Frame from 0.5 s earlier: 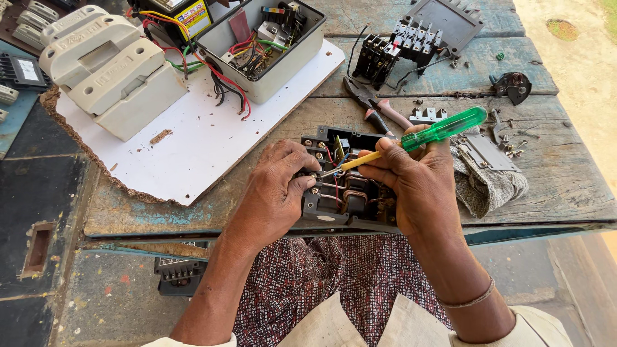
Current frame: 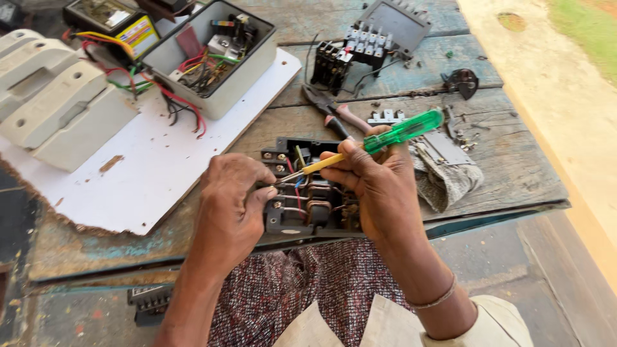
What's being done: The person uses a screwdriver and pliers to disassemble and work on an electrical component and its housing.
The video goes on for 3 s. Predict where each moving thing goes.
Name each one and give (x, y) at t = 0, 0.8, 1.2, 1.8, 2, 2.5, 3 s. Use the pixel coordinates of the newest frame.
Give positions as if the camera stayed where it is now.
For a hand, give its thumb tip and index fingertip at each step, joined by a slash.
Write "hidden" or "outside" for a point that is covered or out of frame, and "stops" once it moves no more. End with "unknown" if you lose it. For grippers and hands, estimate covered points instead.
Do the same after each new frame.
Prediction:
green-handled screwdriver: (364, 147) (542, 137) (551, 137) (476, 105) (392, 120) (283, 145) (278, 154)
left hand: (272, 192)/(273, 178) (472, 161)/(486, 152) (464, 143)/(468, 135) (414, 163)/(413, 162) (357, 174)/(352, 175) (298, 187)/(291, 187) (303, 191)/(280, 182)
right hand: (350, 141)/(362, 133) (527, 140)/(539, 124) (533, 137)/(547, 123) (462, 101)/(467, 83) (470, 20)/(396, 56) (311, 35)/(282, 115) (317, 54)/(270, 91)

